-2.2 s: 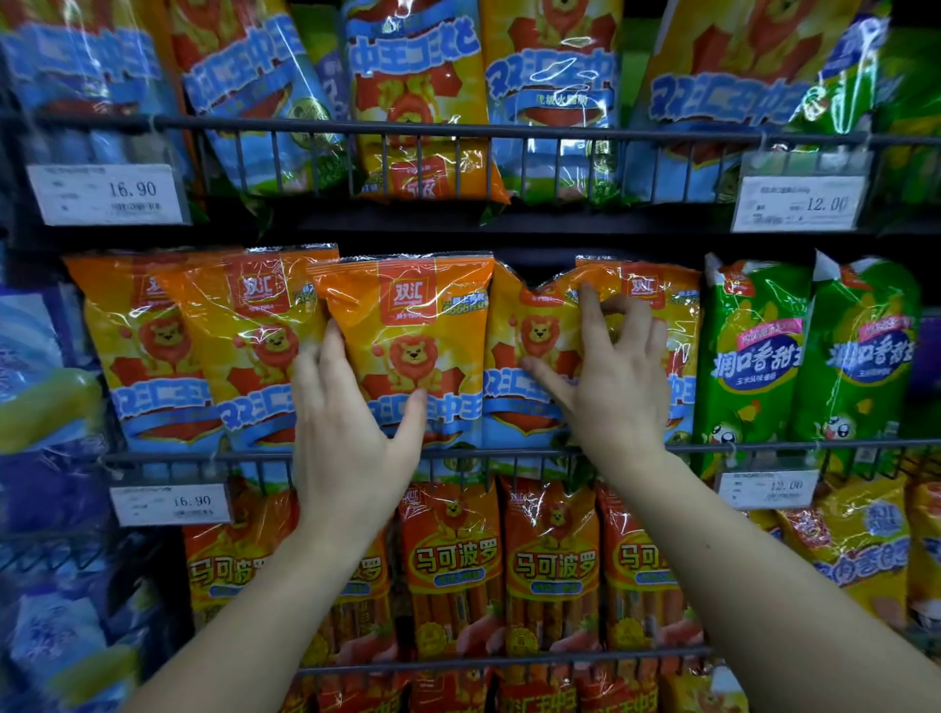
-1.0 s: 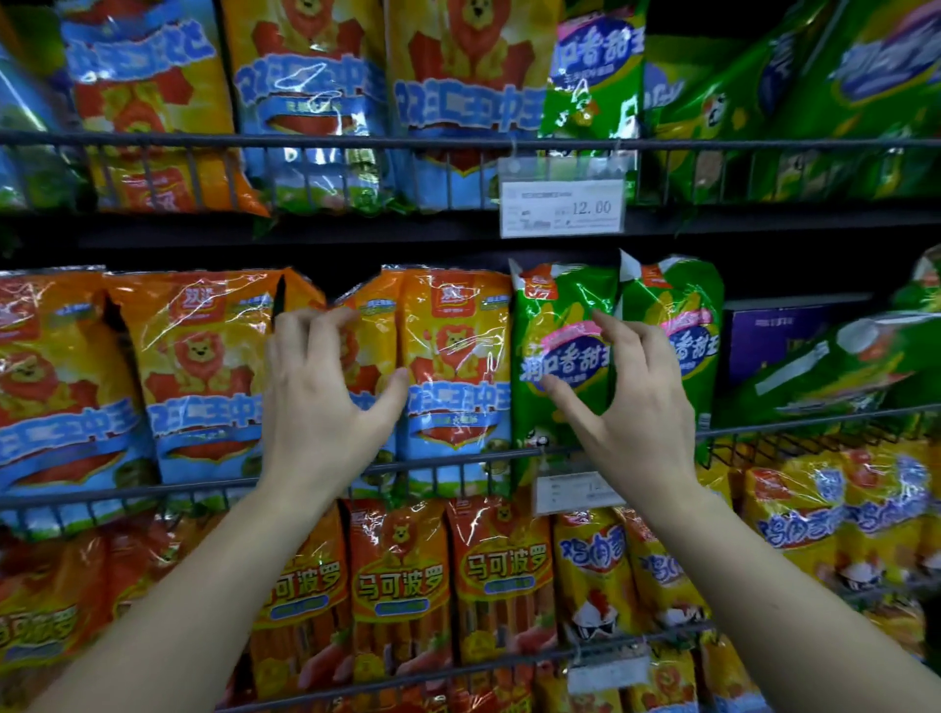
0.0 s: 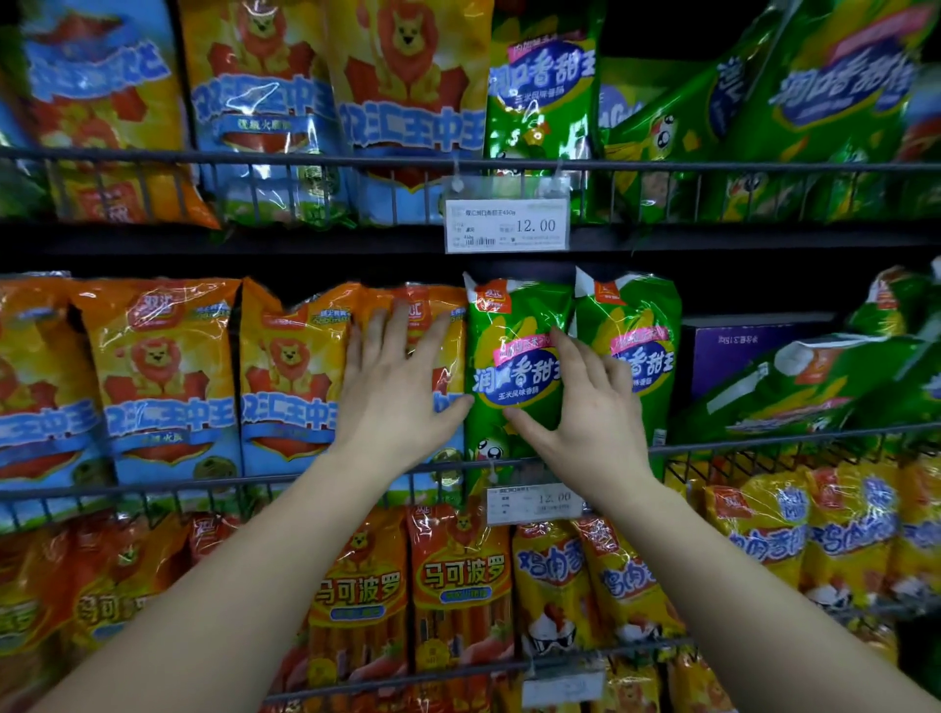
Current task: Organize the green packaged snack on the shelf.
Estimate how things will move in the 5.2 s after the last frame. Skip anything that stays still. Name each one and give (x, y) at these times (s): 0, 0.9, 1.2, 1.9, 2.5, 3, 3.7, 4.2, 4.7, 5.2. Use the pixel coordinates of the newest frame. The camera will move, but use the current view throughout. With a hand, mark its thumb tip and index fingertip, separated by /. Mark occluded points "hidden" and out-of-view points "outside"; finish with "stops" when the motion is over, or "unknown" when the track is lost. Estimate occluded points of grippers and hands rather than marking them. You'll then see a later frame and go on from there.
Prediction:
green corn sausage pack: (787, 390) (787, 390) (787, 390) (787, 390) (787, 390) (739, 364) (710, 358) (723, 359) (708, 361) (724, 356)
green corn sausage pack: (887, 309) (887, 309) (887, 309) (887, 309) (887, 309) (887, 309) (887, 309) (887, 309) (887, 309) (835, 351)
green corn sausage pack: hidden outside outside outside outside outside outside outside outside (913, 354)
left hand: (472, 388)/(441, 301) (449, 398)/(411, 327) (440, 391)/(405, 318) (492, 382)/(458, 315) (676, 400)/(677, 329) (683, 411)/(667, 316) (684, 399)/(662, 314) (728, 412)/(717, 331) (789, 415)/(764, 344) (810, 405)/(788, 323)
right hand: (504, 404)/(558, 328) (480, 368)/(553, 336) (497, 365)/(552, 320) (524, 378)/(571, 299) (759, 448)/(792, 404) (704, 411)/(739, 332) (686, 394)/(701, 303) (778, 416)/(791, 343) (884, 419)/(914, 357) (805, 405)/(813, 339)

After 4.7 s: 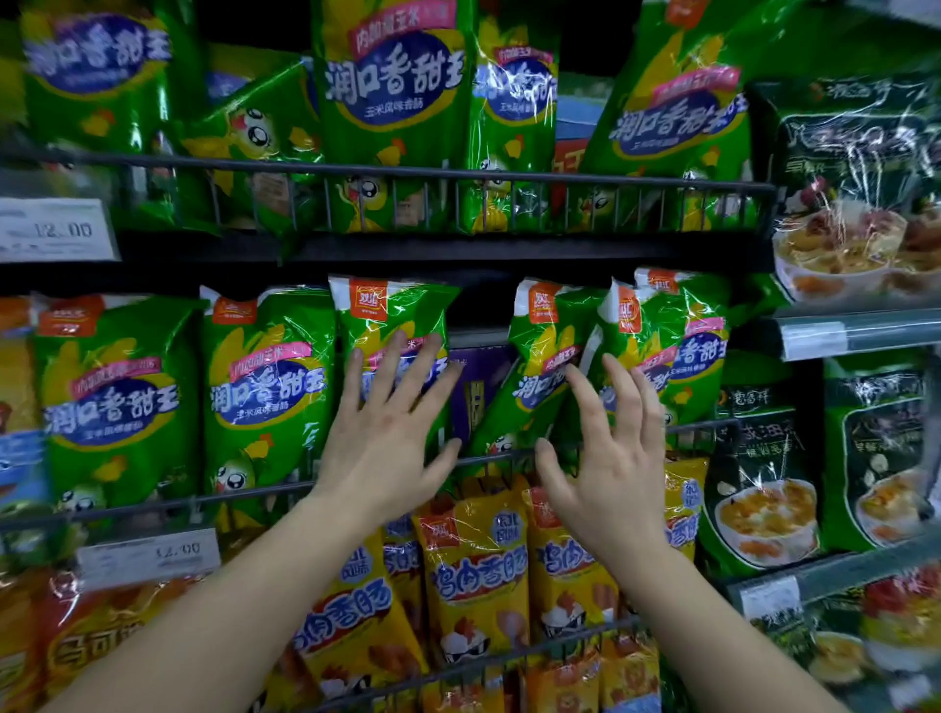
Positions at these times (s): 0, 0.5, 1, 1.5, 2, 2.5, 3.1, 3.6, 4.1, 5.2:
green corn sausage pack: (538, 375) (496, 367) stops
green corn sausage pack: (635, 368) (598, 366) stops
green corn sausage pack: (394, 81) (394, 81) (394, 81) (394, 81) (394, 81) (398, 54) (398, 72) (389, 64) (381, 71) (395, 78)
green corn sausage pack: (673, 115) (673, 115) (673, 115) (673, 115) (673, 115) (659, 97) (613, 110) (609, 98) (592, 71) (592, 71)
green corn sausage pack: (262, 140) (262, 140) (262, 140) (262, 140) (262, 140) (262, 140) (262, 140) (262, 140) (282, 111) (275, 93)
left hand: (460, 436)/(449, 360) (477, 425)/(453, 338) (492, 430)/(485, 349) (493, 447)/(486, 370) (465, 356)/(454, 281) (464, 191)/(451, 84) (484, 163)/(455, 58) (443, 156)/(424, 50) (317, 94)/(301, 33) (251, 58)/(203, 13)
right hand: (543, 437)/(574, 370) (486, 423)/(499, 353) (487, 426)/(495, 348) (530, 455)/(521, 385) (601, 337)/(615, 280) (609, 172)/(651, 77) (556, 127)/(592, 62) (561, 142)/(593, 93) (366, 137)/(353, 11) (333, 108)/(365, 2)

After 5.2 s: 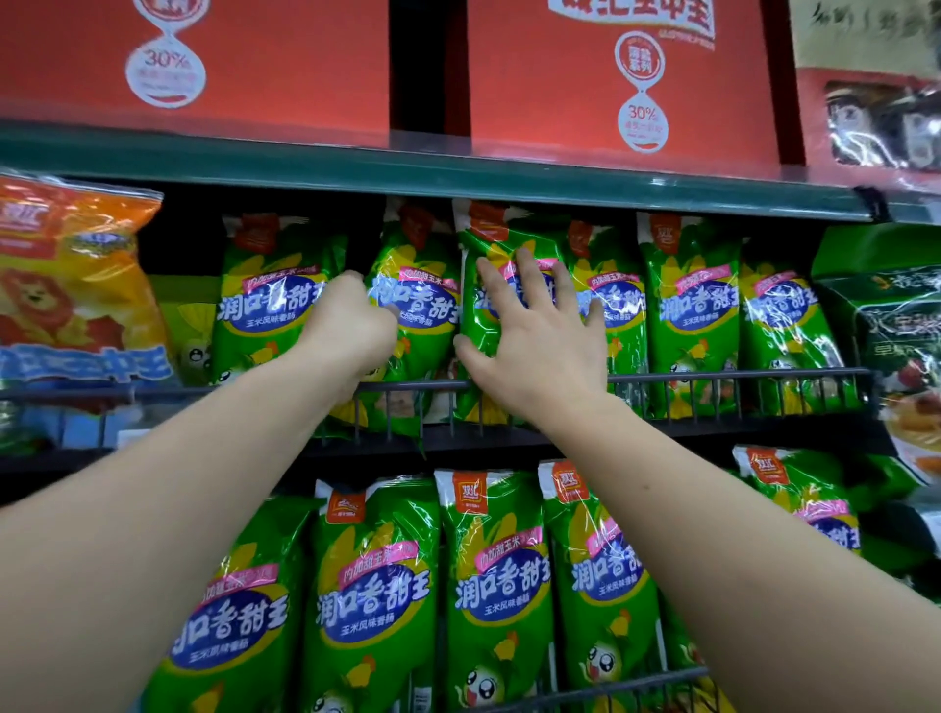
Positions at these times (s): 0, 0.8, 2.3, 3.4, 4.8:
green corn sausage pack: (404, 316) (395, 317) (378, 304) (395, 316) (390, 313)
left hand: (393, 296)/(356, 265) (389, 272)/(349, 303) (335, 256)/(320, 294) (357, 274)/(345, 304) (427, 384)/(405, 336)
right hand: (458, 331)/(487, 253) (455, 342)/(464, 272) (465, 346)/(466, 270) (460, 346)/(467, 263) (446, 355)/(456, 290)

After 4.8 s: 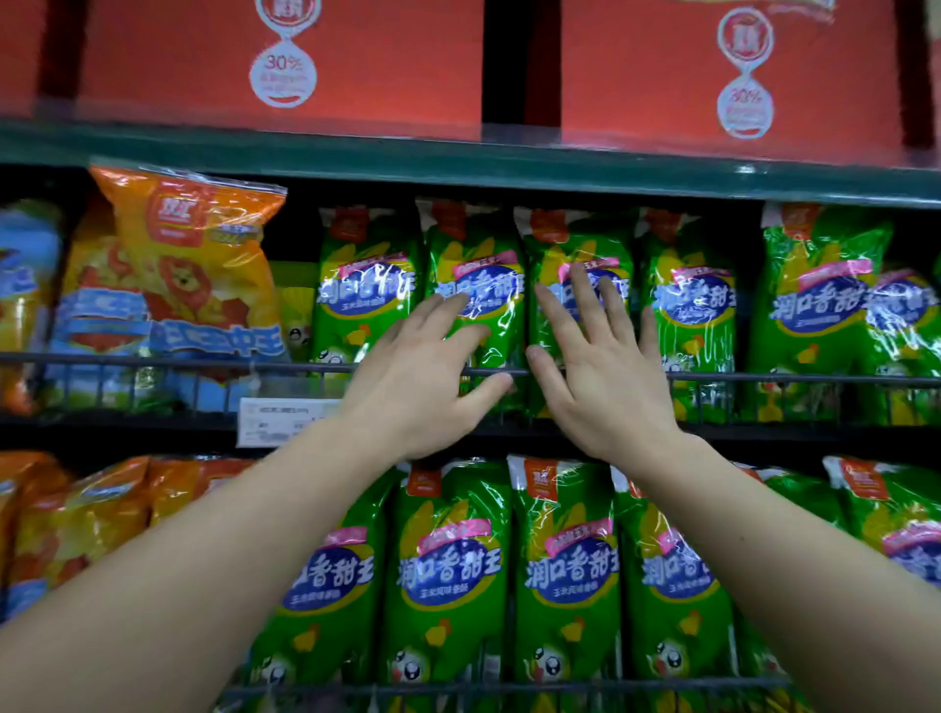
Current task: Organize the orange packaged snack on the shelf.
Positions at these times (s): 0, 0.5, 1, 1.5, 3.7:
orange lion sausage pack: (203, 291) (203, 291) (206, 283) (219, 299) (179, 285)
orange lion sausage pack: (22, 301) (22, 301) (22, 301) (22, 301) (1, 292)
left hand: (513, 371)/(488, 324) (223, 393)/(200, 343) (75, 356)/(92, 311) (7, 336)/(3, 275) outside
right hand: (531, 344)/(541, 281) (318, 386)/(341, 324) (139, 363)/(157, 270) (135, 321)/(210, 243) outside/(41, 215)

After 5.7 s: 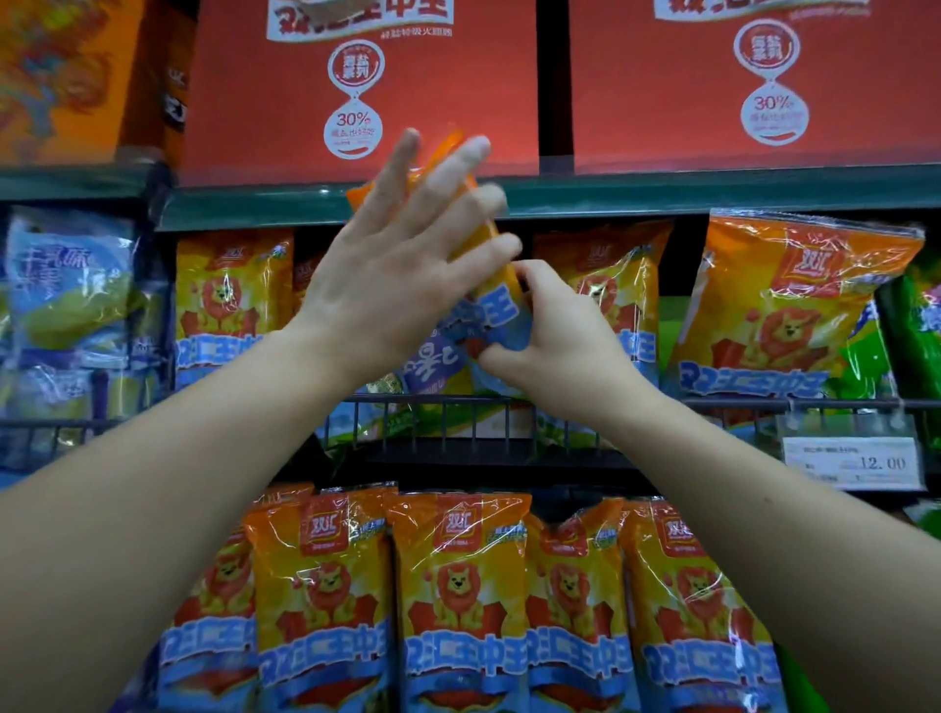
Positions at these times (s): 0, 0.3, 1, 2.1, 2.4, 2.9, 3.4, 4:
orange lion sausage pack: (463, 272) (473, 282) (471, 328) (478, 345) (470, 341) stops
orange lion sausage pack: (312, 294) (312, 294) (312, 294) (312, 294) (312, 294) (295, 349) (313, 347) (326, 308)
right hand: (476, 344)/(496, 286) (481, 347)/(503, 317) (484, 306)/(525, 317) (492, 358)/(497, 307) (486, 362)/(506, 315) (354, 333)/(382, 278) (343, 342)/(385, 311) (372, 294)/(407, 297)

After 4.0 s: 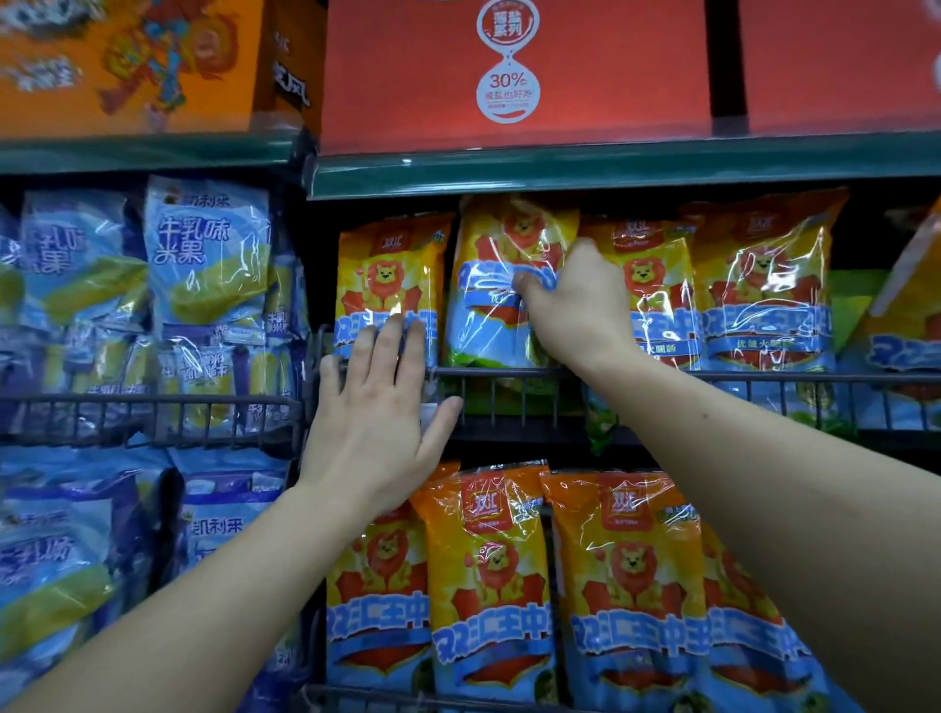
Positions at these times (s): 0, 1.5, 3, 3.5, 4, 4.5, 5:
orange lion sausage pack: (909, 323) (909, 323) (909, 323) (909, 323) (909, 323) (911, 290) (816, 313)
orange lion sausage pack: (507, 279) (514, 315) (499, 318) stops
left hand: (456, 390)/(413, 321) (565, 367)/(517, 306) (602, 298)/(603, 244) (696, 298)/(681, 240) (700, 315)/(658, 251) (730, 331)/(661, 267) (794, 333)/(729, 275)
right hand: (524, 268)/(561, 270) (668, 356)/(680, 312) (677, 381)/(673, 300) (672, 386)/(665, 320) (830, 364)/(825, 326) outside (877, 320)/(867, 264)

